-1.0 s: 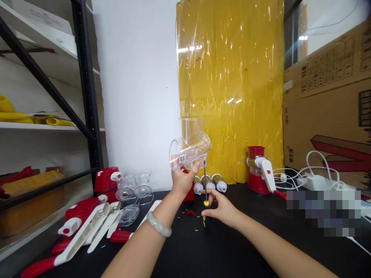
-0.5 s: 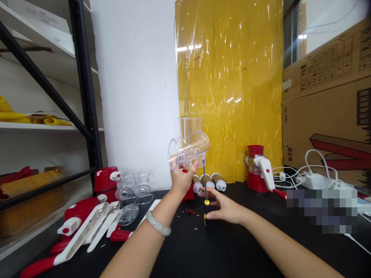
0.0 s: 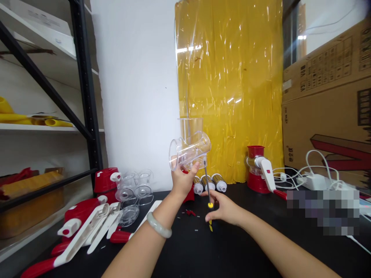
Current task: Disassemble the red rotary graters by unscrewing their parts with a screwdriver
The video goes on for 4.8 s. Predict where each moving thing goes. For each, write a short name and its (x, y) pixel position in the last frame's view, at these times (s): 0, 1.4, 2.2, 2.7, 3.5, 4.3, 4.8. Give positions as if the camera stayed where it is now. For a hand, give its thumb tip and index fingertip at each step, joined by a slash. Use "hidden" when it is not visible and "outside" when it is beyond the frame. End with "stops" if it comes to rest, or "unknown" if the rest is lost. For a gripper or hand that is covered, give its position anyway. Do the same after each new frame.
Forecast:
right hand: (207, 222)/(201, 198) (203, 220)/(206, 213) (210, 227)/(203, 194) (209, 224)/(200, 199) (213, 231)/(201, 193) (214, 229)/(200, 199) (215, 237)/(202, 206)

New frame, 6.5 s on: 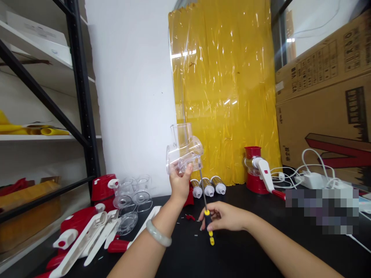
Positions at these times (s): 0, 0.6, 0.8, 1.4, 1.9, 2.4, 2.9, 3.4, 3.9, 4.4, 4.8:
black and yellow screwdriver: (207, 211) (214, 184) (220, 180) (232, 180) (226, 179) (228, 183) stops
clear plastic grater housing: (184, 151) (175, 158) (179, 157) (200, 165) (203, 177) (206, 173) (206, 174) (207, 175) (209, 174) (207, 176) (207, 177)
left hand: (189, 164)/(182, 162) (172, 158)/(181, 161) (175, 159)/(185, 161) (208, 181)/(199, 177) (214, 208)/(197, 189) (207, 200)/(193, 192) (208, 201)/(196, 193) (208, 204)/(201, 196) (208, 203)/(205, 195) (206, 203)/(201, 204) (208, 204)/(200, 203)
right hand: (208, 233)/(200, 222) (211, 191)/(211, 194) (215, 186)/(216, 190) (215, 187)/(212, 177) (213, 191)/(212, 187) (218, 183)/(215, 188) (217, 183)/(214, 188) (218, 182)/(215, 188) (219, 182)/(216, 187) (215, 185)/(214, 190) (215, 185)/(214, 191)

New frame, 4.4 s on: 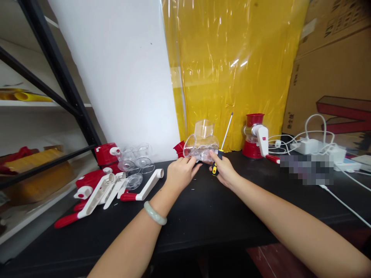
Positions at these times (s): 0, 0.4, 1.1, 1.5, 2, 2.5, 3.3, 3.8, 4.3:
small clear plastic base plate: hidden hidden (201, 155) (199, 156) (199, 157) (199, 158) (198, 159) (199, 162) (187, 163)
left hand: (200, 166)/(196, 167) (201, 167)/(195, 166) (200, 162)/(200, 157) (199, 162)/(198, 157) (199, 162)/(197, 159) (200, 164)/(197, 161) (201, 164)/(200, 158) (199, 162)/(194, 162) (190, 160)/(183, 164)

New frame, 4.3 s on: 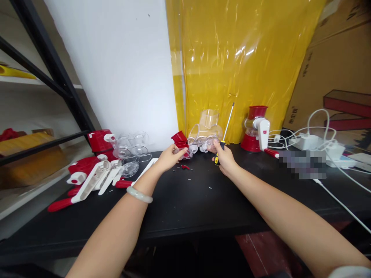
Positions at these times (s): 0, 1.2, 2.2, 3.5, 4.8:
black and yellow screwdriver: (224, 138) (220, 139) (208, 141) (161, 126) (196, 131)
clear plastic grater housing: (206, 132) (202, 133) (179, 145) (157, 140) (154, 139)
small clear plastic base plate: (184, 153) (128, 166) stops
white crank handle with red grip: (145, 171) (145, 171) hidden (144, 172) (147, 160)
left hand: (187, 149)/(180, 153) (129, 168)/(119, 170) (179, 154)/(175, 135) (149, 172)/(147, 165) (154, 156)/(150, 157)
right hand: (213, 140)/(212, 144) (210, 142)/(209, 146) (203, 147)/(197, 154) (152, 134)/(159, 135) (190, 139)/(194, 146)

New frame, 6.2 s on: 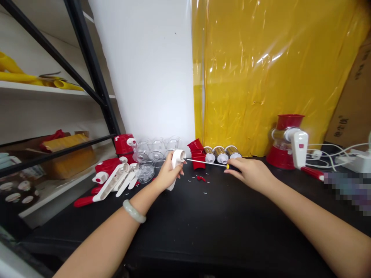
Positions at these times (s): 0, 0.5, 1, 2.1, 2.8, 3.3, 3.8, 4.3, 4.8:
black and yellow screwdriver: (223, 165) (222, 165) (222, 164) (216, 162) (213, 161) (216, 161) (214, 158) (216, 163) (220, 159)
white crank handle with red grip: (174, 169) (174, 169) (174, 172) (170, 168) (166, 167) (170, 169) (167, 168) (169, 169) (172, 172)
left hand: (184, 164)/(179, 155) (182, 166)/(180, 155) (183, 169)/(181, 158) (177, 166)/(176, 153) (174, 165)/(173, 152) (179, 167)/(177, 156) (175, 166)/(173, 154) (178, 168)/(176, 156) (180, 170)/(178, 158)
right hand: (227, 171)/(229, 166) (227, 170)/(227, 165) (245, 151)/(244, 157) (241, 152)/(233, 162) (230, 167)/(232, 162) (237, 151)/(240, 166) (232, 161)/(235, 157) (233, 157)/(240, 171) (236, 154)/(238, 154)

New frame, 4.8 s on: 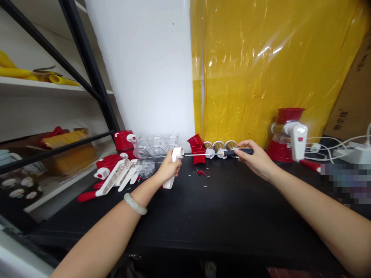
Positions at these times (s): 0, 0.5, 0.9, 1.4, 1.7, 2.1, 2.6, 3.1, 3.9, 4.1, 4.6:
black and yellow screwdriver: (220, 154) (215, 155) (215, 152) (215, 153) (215, 153) (216, 153) (218, 154) (218, 151) (219, 158) (218, 158) (218, 164)
right hand: (236, 148)/(238, 148) (234, 153)/(236, 158) (231, 156)/(234, 149) (233, 151)/(234, 152) (230, 158)/(235, 151) (234, 149)/(232, 149) (236, 151)/(239, 159) (235, 153)/(237, 149) (232, 158)/(233, 160) (231, 161)/(231, 158) (231, 167)/(230, 169)

